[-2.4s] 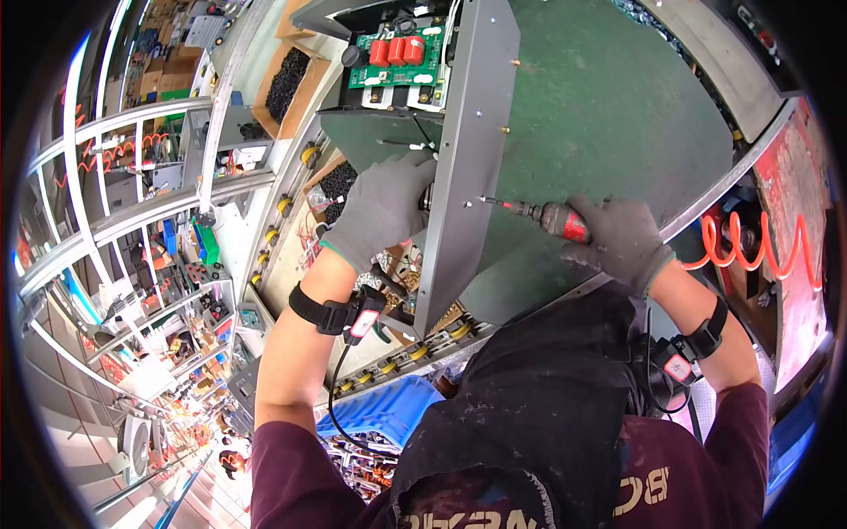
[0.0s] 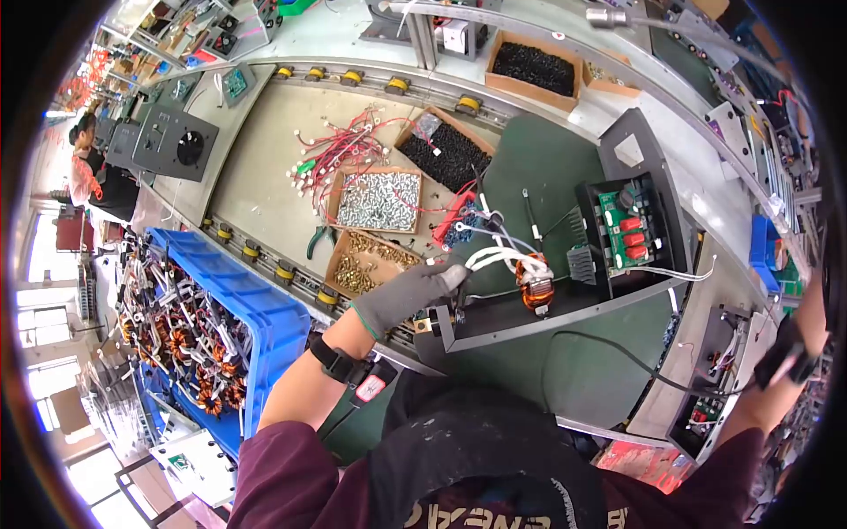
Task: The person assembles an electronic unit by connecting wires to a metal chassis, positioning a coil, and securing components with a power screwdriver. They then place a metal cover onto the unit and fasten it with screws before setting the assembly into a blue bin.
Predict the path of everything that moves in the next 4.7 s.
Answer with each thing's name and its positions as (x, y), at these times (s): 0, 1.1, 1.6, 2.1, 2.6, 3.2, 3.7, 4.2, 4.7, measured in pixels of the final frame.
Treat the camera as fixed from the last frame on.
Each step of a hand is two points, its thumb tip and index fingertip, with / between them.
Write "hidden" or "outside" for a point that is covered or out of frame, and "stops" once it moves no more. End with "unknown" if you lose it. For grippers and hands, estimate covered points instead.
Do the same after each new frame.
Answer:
dark gray metal chassis: (582, 271) (571, 289) (575, 287) (608, 277) (604, 281) (582, 271) (588, 322) (609, 311) (609, 311)
silver long-shaft pneumatic wrench: (715, 42) (628, 303) (635, 293) hidden hidden hidden hidden hidden hidden
left hand: (465, 273)/(467, 279) (472, 273)/(477, 281) (470, 275)/(476, 282) (480, 284)/(488, 291) (496, 291)/(500, 305) (438, 337)/(436, 322) (489, 302)/(501, 290) (395, 306)/(386, 292) (378, 281)/(379, 273)

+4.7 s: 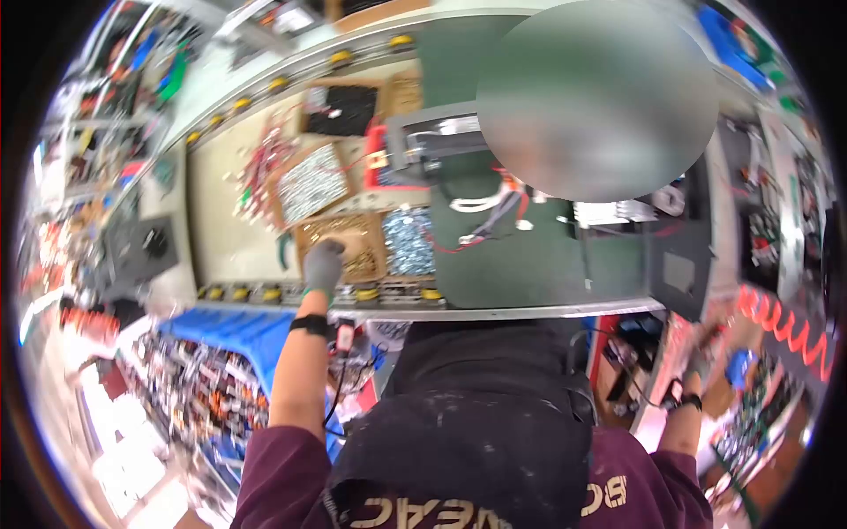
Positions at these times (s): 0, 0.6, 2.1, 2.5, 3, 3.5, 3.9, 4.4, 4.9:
red pneumatic screwdriver: hidden hidden (736, 339) (712, 334) (745, 299) (749, 228) (752, 184) (704, 135) (683, 110)
flat silver metal bar: (518, 121) (518, 121) (518, 121) (518, 121) (518, 121) (518, 121) (533, 160) (529, 158) (524, 156)
thick black-sleeved cable with ring lug: hidden hidden (605, 191) (605, 191) (605, 191) (575, 200) (598, 225) stops
left hand: (343, 255)/(341, 247) (395, 250)/(394, 247) (398, 266)/(411, 257) (529, 275)/(547, 256) (570, 254)/(565, 290) (469, 141)/(496, 162) (485, 152)/(494, 150) (486, 155)/(496, 153) (487, 160)/(498, 168)
right hand: (693, 335)/(711, 336) (711, 344)/(709, 351) (800, 398)/(810, 285) (770, 381)/(778, 254) (802, 313)/(788, 236) (797, 221)/(777, 188) (795, 183)/(777, 155) (698, 118)/(705, 92) (650, 94)/(659, 70)

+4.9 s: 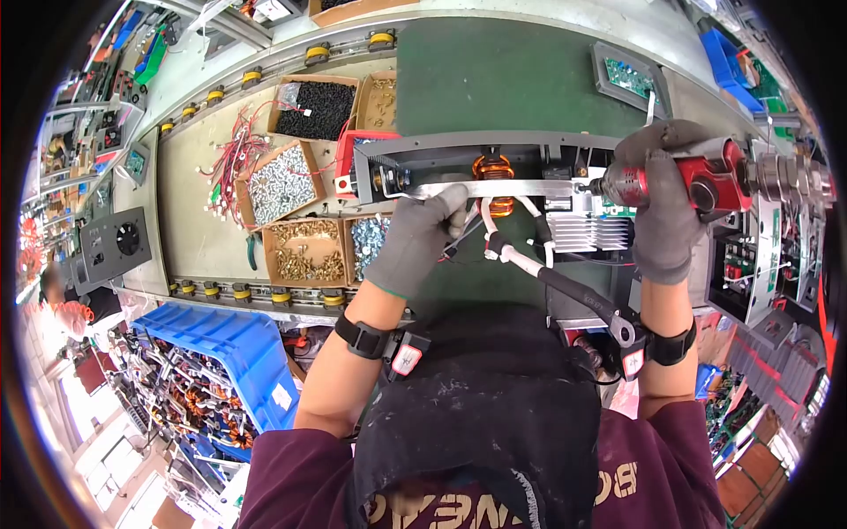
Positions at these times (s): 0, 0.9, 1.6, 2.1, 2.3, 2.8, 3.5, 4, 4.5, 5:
red pneumatic screwdriver: (675, 183) (687, 380) (680, 405) (660, 356) (685, 343) (714, 243) (670, 219) (687, 229) (708, 328) (668, 395)
thin black-sleeved cable with ring lug: hidden hidden hidden (543, 299) (576, 272) (586, 219) (559, 226) (587, 226) (599, 230) (599, 230)
left hand: (457, 193)/(468, 199) (552, 279)/(555, 309) (553, 287)/(544, 322) (557, 274)/(549, 287) (575, 253)/(577, 274) (566, 231)/(581, 224) (538, 241)/(551, 238) (573, 242)/(580, 238) (551, 263)/(562, 266) (556, 283)/(559, 310)
right hand: (643, 158)/(660, 133) (714, 398)/(734, 337) (697, 426)/(721, 378) (678, 350)/(691, 316) (690, 326)/(711, 304) (725, 225)/(728, 191) (651, 190)/(675, 149) (672, 208)/(695, 176) (744, 358)/(763, 289) (684, 409)/(713, 348)

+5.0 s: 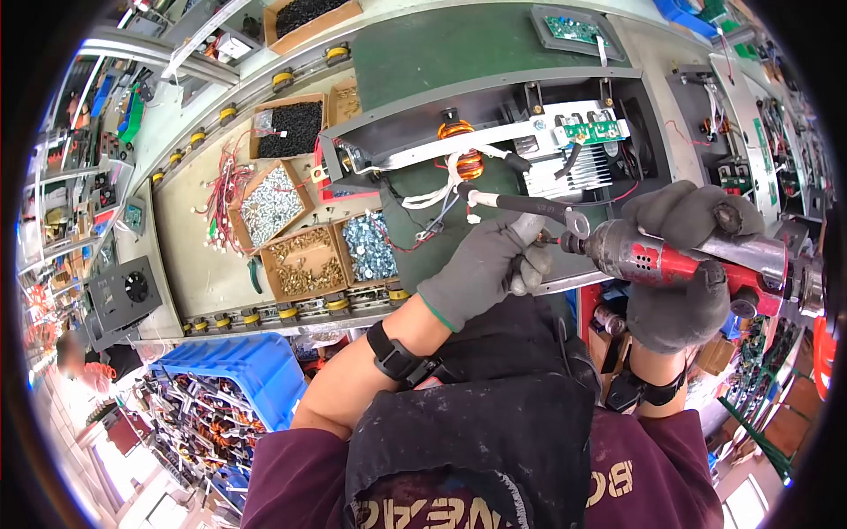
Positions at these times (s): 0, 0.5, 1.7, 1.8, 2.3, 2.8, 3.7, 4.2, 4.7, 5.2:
red pneumatic screwdriver: (678, 264) (683, 271) (714, 316) (717, 314) (709, 312) (749, 310) (769, 188) (718, 128) (704, 116) (703, 108)
thick black-sleeved cable with ring lug: (536, 206) (536, 206) (536, 206) (536, 206) (536, 206) (536, 206) (609, 233) (612, 139) (609, 148) (602, 156)
left hand: (531, 210)/(546, 243) (530, 206)/(549, 256) (541, 203)/(563, 219) (543, 207)/(563, 217) (543, 212)/(555, 209) (498, 228)/(482, 210) (567, 213)/(583, 196) (599, 166)/(596, 141) (579, 181)/(592, 152) (564, 188)/(565, 159)
right hand: (704, 272)/(707, 195) (741, 280)/(734, 203) (736, 339)/(764, 257) (737, 344)/(766, 259) (730, 345)/(767, 253) (785, 361)/(806, 269) (784, 151)/(769, 112) (706, 108)/(725, 86) (690, 95)/(707, 77) (698, 85)/(708, 65)

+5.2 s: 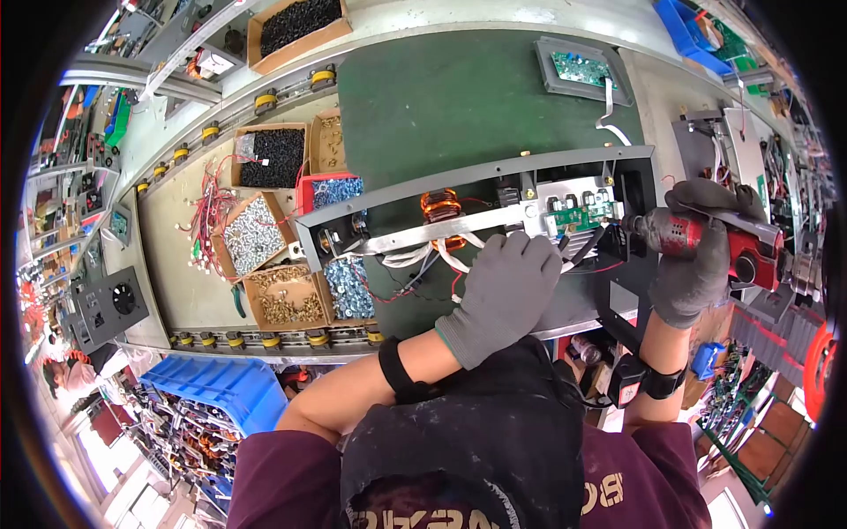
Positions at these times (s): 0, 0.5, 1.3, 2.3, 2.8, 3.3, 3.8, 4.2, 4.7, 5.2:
red pneumatic screwdriver: (708, 241) (709, 242) (714, 220) (722, 246) (730, 391) (538, 442) (320, 503) (351, 501) (421, 446) (503, 426)
left hand: (542, 279)/(548, 251) (545, 281)/(549, 250) (523, 297)/(529, 264) (328, 150)/(321, 139) (326, 150)/(324, 141) (279, 222)/(282, 217) (325, 349)/(364, 363) (345, 346)/(382, 356) (369, 299)/(383, 305) (391, 280)/(394, 285)
right hand: (712, 221)/(732, 183) (712, 227)/(735, 192) (721, 200)/(728, 167) (691, 230)/(698, 181) (712, 415)/(757, 308) (525, 497)/(574, 412) (322, 518)/(311, 469) (359, 510)/(333, 481) (403, 460)/(427, 397) (488, 440)/(507, 368)

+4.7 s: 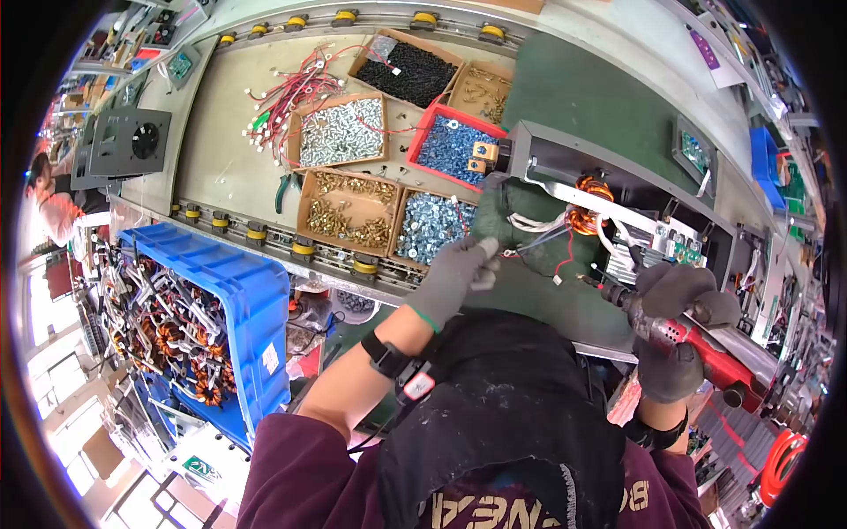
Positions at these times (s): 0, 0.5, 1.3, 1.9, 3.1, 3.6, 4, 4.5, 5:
red pneumatic screwdriver: (691, 344) (713, 344) (730, 349) (736, 352) (679, 226) (678, 210) (742, 426) (655, 380) (745, 411)
thin red wire with white connector: (566, 258) (566, 258) (538, 247) (530, 331) hidden (550, 283) (576, 276) stops
left hand: (490, 242)/(494, 254) (502, 236)/(496, 243) (508, 280)/(514, 281) (521, 274)/(538, 259) (571, 218)/(564, 210) (572, 221)/(563, 218) (574, 211)/(576, 222) (578, 212)/(575, 221) (587, 225)/(581, 245)
right hand: (684, 355)/(694, 304) (707, 353)/(721, 301) (725, 363)/(737, 313) (728, 368)/(744, 305) (630, 207)/(659, 173) (626, 200)/(632, 165) (752, 427)/(761, 396) (645, 385)/(657, 386) unknown

